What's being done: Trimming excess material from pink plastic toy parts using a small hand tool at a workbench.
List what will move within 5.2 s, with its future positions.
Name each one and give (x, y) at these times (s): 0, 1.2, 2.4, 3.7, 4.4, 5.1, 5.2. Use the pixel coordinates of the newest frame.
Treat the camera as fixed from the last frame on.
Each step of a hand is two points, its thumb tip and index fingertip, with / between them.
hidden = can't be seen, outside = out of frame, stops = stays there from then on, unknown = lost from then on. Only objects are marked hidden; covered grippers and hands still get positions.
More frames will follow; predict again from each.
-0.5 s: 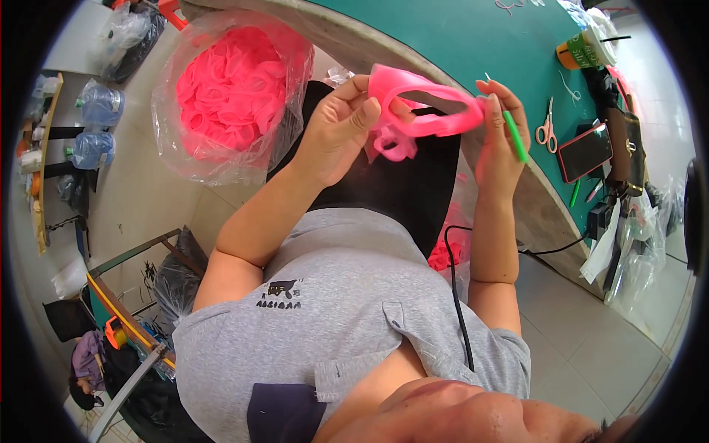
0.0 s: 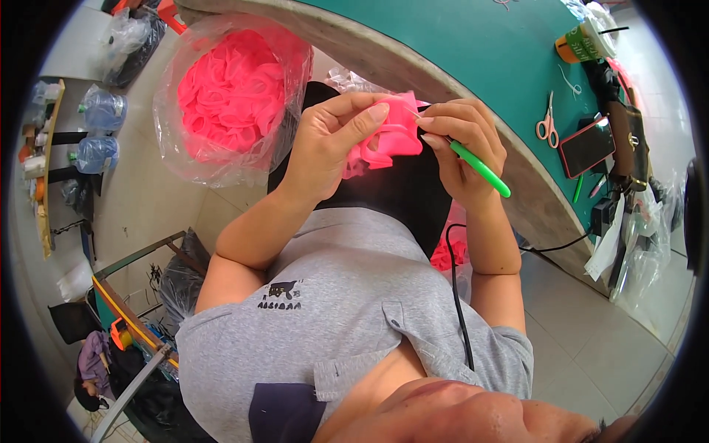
pink plastic toy part: (390, 131) (401, 139) (433, 100) (407, 114) (432, 127) (392, 149) (389, 151)
green-handled trimming knife: (471, 162) (453, 160) (542, 124) (493, 86) (482, 150) (553, 117) (553, 117)
left hand: (381, 110)/(393, 98) (411, 152)/(414, 95) (392, 112)/(363, 48) (405, 99)/(418, 80) (393, 140)/(372, 65) (366, 127)/(396, 124) (368, 129)/(400, 130)
right hand: (422, 129)/(428, 121) (436, 139)/(433, 121) (526, 86)/(535, 78) (474, 61)/(458, 54) (435, 136)/(462, 139) (548, 125)/(559, 123) (545, 125)/(557, 123)

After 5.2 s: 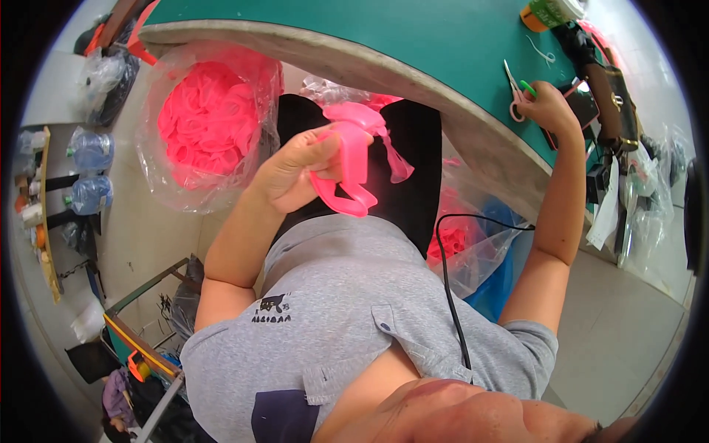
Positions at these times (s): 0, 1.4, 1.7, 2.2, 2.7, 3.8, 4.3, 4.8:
pink plastic toy part: (354, 155) (354, 140) (355, 141) (355, 144) (357, 151) (358, 160) (359, 162) (366, 158)
green-handled trimming knife: (527, 89) (435, 177) (432, 173) (433, 172) (435, 176) (437, 177) (438, 178) (449, 127)
pink-handled scissors: (515, 92) (412, 170) (411, 165) (409, 162) (409, 164) (411, 169) (412, 172) (437, 136)
left hand: (327, 138)/(364, 132) (358, 147)/(356, 116) (359, 149)/(357, 117) (360, 152)/(360, 120) (363, 161)/(364, 132) (370, 173)/(375, 148) (373, 179)/(378, 153) (372, 172)/(378, 144)
right hand: (520, 99)/(533, 94) (407, 203)/(407, 178) (402, 191)/(403, 171) (408, 178)/(405, 164) (415, 186)/(407, 165) (421, 189)/(410, 168) (417, 187)/(410, 176) (413, 157)/(410, 130)

